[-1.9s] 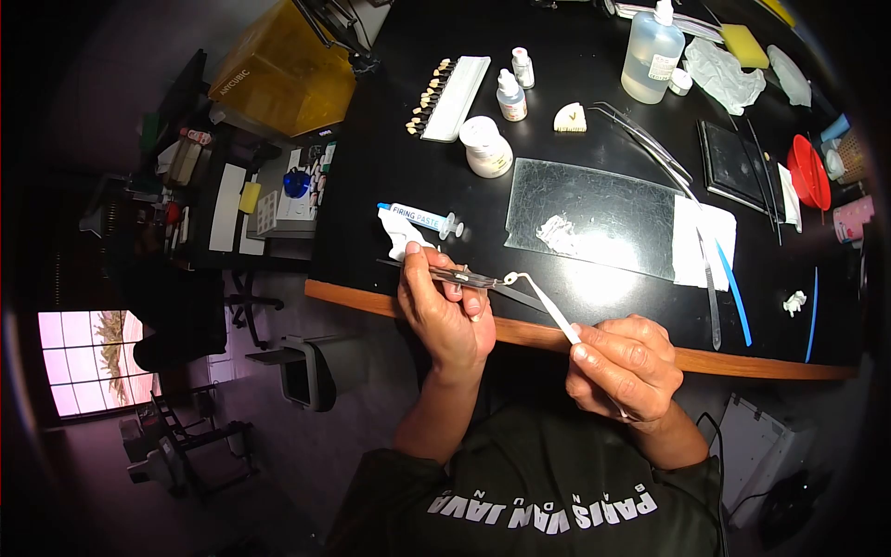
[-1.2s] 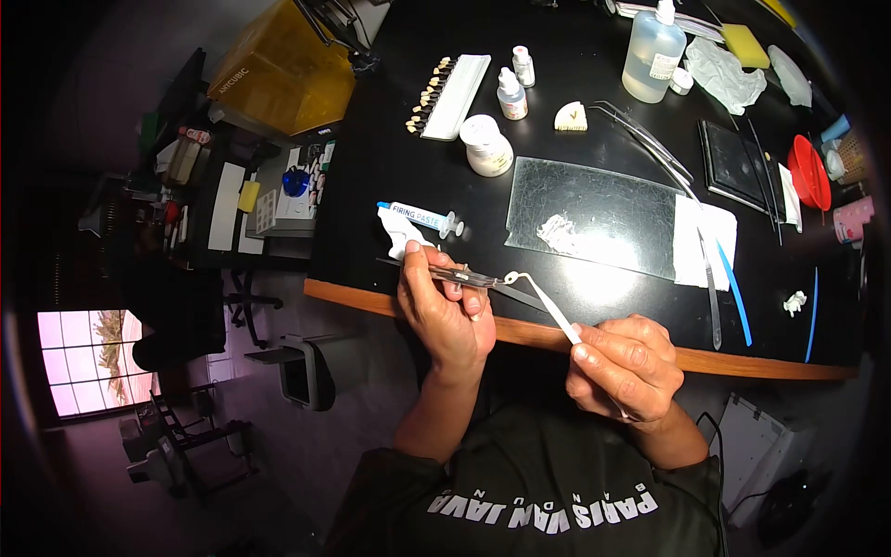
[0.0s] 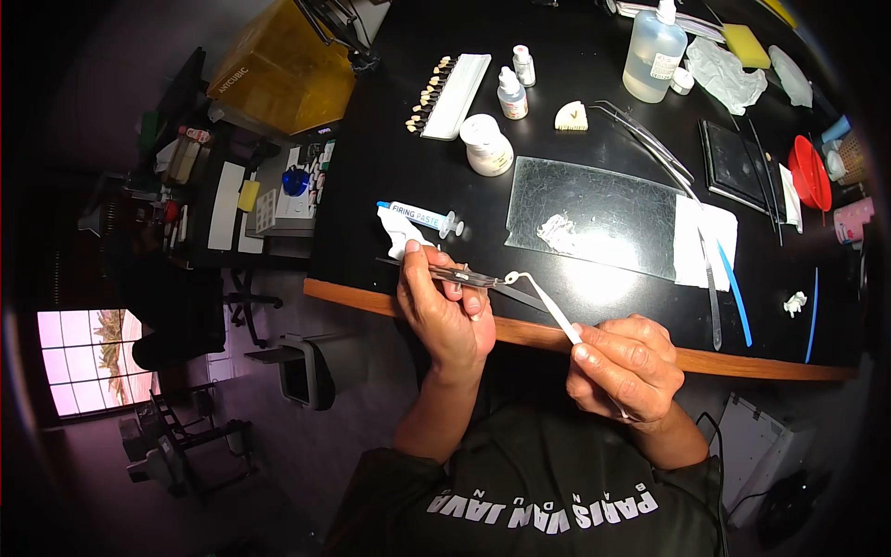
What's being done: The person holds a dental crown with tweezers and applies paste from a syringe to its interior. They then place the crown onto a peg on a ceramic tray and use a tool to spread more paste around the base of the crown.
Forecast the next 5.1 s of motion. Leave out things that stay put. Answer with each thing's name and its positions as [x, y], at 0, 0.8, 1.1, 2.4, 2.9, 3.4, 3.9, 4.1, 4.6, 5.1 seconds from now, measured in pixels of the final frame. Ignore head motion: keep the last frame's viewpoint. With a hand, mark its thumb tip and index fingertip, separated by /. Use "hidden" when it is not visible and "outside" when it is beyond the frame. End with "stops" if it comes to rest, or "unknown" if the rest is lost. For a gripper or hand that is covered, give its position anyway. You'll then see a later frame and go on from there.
metal locking tweezers: hidden [457, 278] [456, 279] [456, 279] [463, 264] [531, 250] [548, 269] [567, 248] [571, 248] [566, 256]
small white dental crown: hidden [510, 280] [506, 282] [508, 282] [528, 256] [599, 200] [598, 201] [602, 189] [582, 167] [540, 170]
double-ended metal carving tool: [576, 334] [583, 336] [572, 341] [572, 338] [629, 335] [656, 221] [635, 213] [638, 220] [645, 226] [645, 226]
metal scalpel: [713, 294] [713, 294] [713, 294] [713, 294] [713, 294] [713, 294] [713, 294] [713, 294] [712, 296] [749, 289]

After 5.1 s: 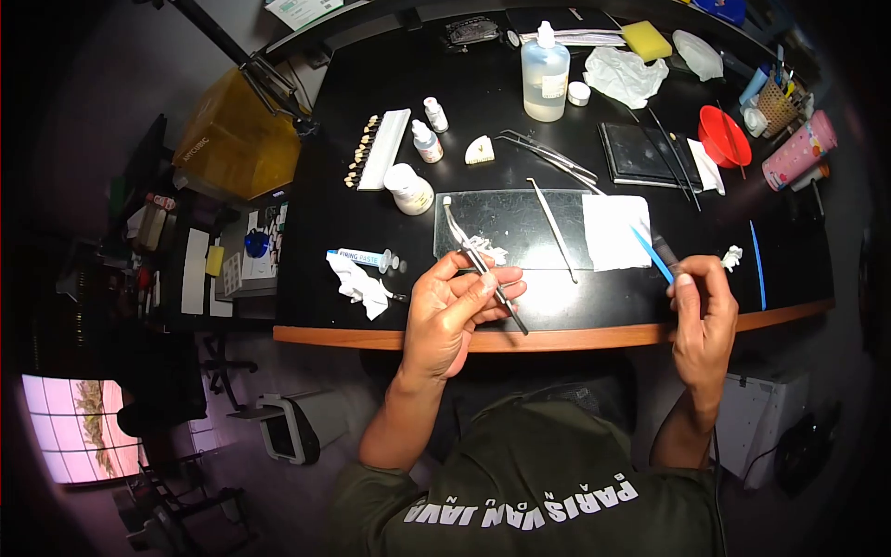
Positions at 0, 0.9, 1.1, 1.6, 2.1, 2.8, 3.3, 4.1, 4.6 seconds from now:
metal locking tweezers: [480, 266] [500, 278] [501, 285] [488, 309] [478, 320] [435, 308] [434, 311] [429, 311] [455, 259]
small white dental crown: [447, 201] [476, 210] [479, 216] [474, 241] [466, 252] [475, 297] [479, 306] [466, 293] [481, 214]
metal scalpel: [665, 255] [544, 345] [557, 332] [637, 278] [651, 271] [649, 279] stops
left hand: [486, 276]/[489, 258] [511, 291]/[513, 273] [511, 298]/[514, 279] [497, 325]/[501, 296] [493, 345]/[498, 315] [423, 307]/[431, 282] [418, 305]/[425, 284] [419, 308]/[424, 286] [451, 278]/[451, 246]
right hand: [675, 281]/[671, 282] [576, 321]/[570, 326] [584, 312]/[578, 316] [663, 281]/[653, 283] [666, 282]/[664, 276] [659, 292]/[659, 286] [656, 295]/[658, 290] [656, 293]/[657, 289] [564, 292]/[567, 283]

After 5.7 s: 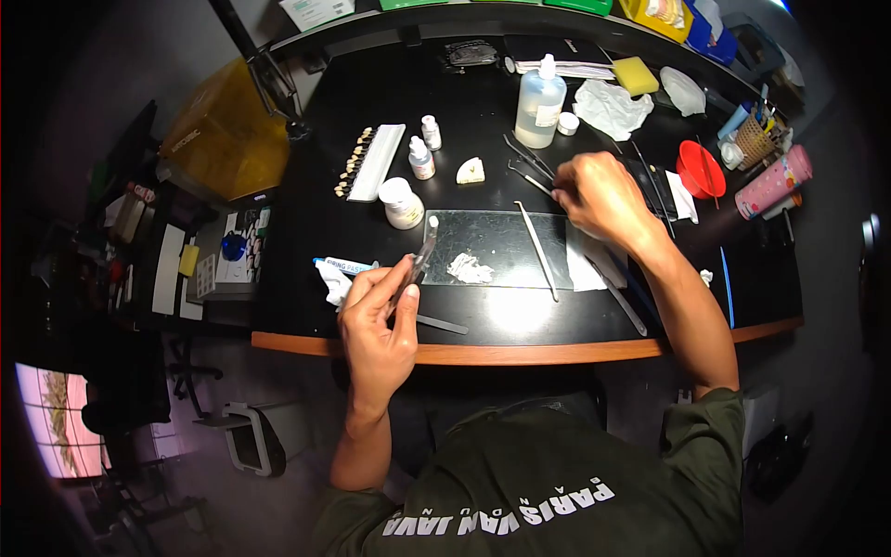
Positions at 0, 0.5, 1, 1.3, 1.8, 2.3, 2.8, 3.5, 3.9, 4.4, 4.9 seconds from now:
metal locking tweezers: [419, 266] [434, 244] [437, 246] [438, 246] [434, 241] [414, 241] [422, 230] [351, 237] [361, 221] [286, 247] [267, 246]
small white dental crown: [433, 221] [444, 196] [445, 199] [445, 199] [446, 194] [418, 188] [436, 182] [356, 189] [370, 170] [283, 191] [260, 201]
curved-tip metal dental probe: [546, 191] [554, 195] [554, 195] [554, 195] [539, 184] [536, 185] [536, 163] [539, 194] stops
left hand: [412, 286]/[412, 257] [434, 254]/[425, 251] [441, 251]/[428, 254] [442, 252]/[427, 254] [436, 246]/[424, 256] [415, 248]/[414, 252] [416, 236]/[413, 238] [361, 251]/[361, 245] [368, 248]/[353, 212] [325, 272]/[324, 262] [303, 260]/[300, 251]
right hand: [565, 195]/[563, 189] [603, 287]/[604, 275] [626, 310]/[628, 298] [628, 308]/[628, 294] [562, 193]/[561, 188] [556, 191]/[554, 183] [551, 173]/[555, 167] [566, 196]/[568, 194] [691, 275]/[692, 273] [443, 314]/[448, 306] [375, 272]/[376, 259]

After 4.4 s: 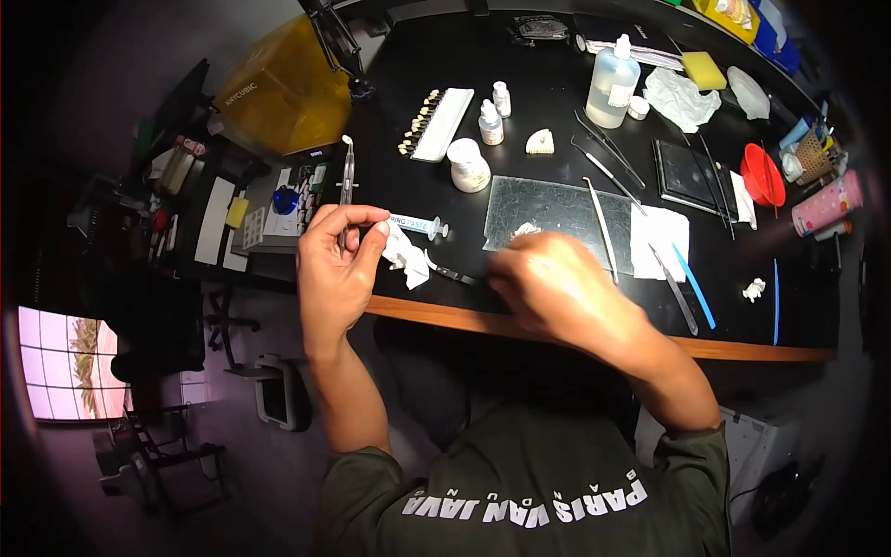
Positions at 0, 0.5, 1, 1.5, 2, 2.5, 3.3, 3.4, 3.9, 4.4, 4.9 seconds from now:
metal locking tweezers: [345, 196] [324, 196] [356, 184] [370, 194] [360, 181] [526, 100] [530, 115] stops
small white dental crown: [347, 139] [320, 151] [355, 138] [367, 151] [364, 138] [543, 58] [546, 84] stops
firing paste syringe: [414, 224] [419, 209] [448, 225] [457, 241] [621, 149] [597, 139] [579, 141] [581, 143] [585, 154] stops
small blue syringe cap: hidden [383, 204] [394, 220] [394, 227] [416, 200] [423, 163] stops
wedge-shaped ceramic firing tray: [540, 142] [540, 142] [540, 142] [540, 142] [540, 142] [544, 141] [545, 144] [547, 150] [550, 159] stops
left hand: [384, 226]/[385, 216] [360, 214]/[358, 205] [382, 205]/[380, 221] [385, 209]/[386, 239] [413, 201]/[397, 184] [546, 146]/[542, 120] [545, 156]/[536, 145] [544, 159]/[536, 151] [548, 166]/[538, 152] stops
right hand: [504, 282]/[510, 274] [437, 231]/[439, 218] [489, 222]/[454, 231] [494, 254]/[469, 222] [631, 154]/[622, 150] [611, 130]/[608, 134] [598, 129]/[598, 143] [600, 131]/[599, 147] [605, 140]/[602, 153] stops

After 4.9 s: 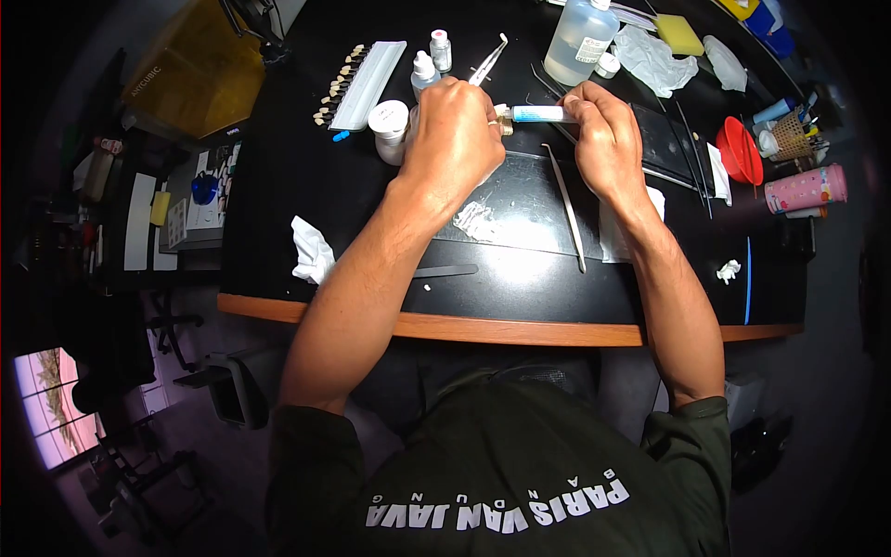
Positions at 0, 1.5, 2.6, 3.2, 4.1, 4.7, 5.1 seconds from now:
metal locking tweezers: [480, 74] [487, 57] [493, 46] [479, 38] [487, 43] [503, 54] [505, 55]
small white dental crown: [503, 38] [499, 21] outside outside [514, 5] [531, 19] [533, 21]
firing paste syringe: [546, 114] [558, 91] [575, 105] stops
curved-tip metal dental probe: [580, 145] [580, 145] [569, 128] [629, 93] [610, 95] [607, 90] [603, 89]
left hand: [499, 130]/[488, 117] [496, 118]/[488, 109] [528, 98]/[528, 89] [517, 85]/[511, 78] [484, 61]/[483, 60] [500, 67]/[497, 66] [499, 68]/[500, 68]
right hand: [574, 99]/[567, 114] [569, 119]/[560, 98] [578, 133]/[586, 149] [637, 97]/[630, 117] [610, 102]/[603, 97] [604, 101]/[606, 77] [602, 104]/[602, 79]

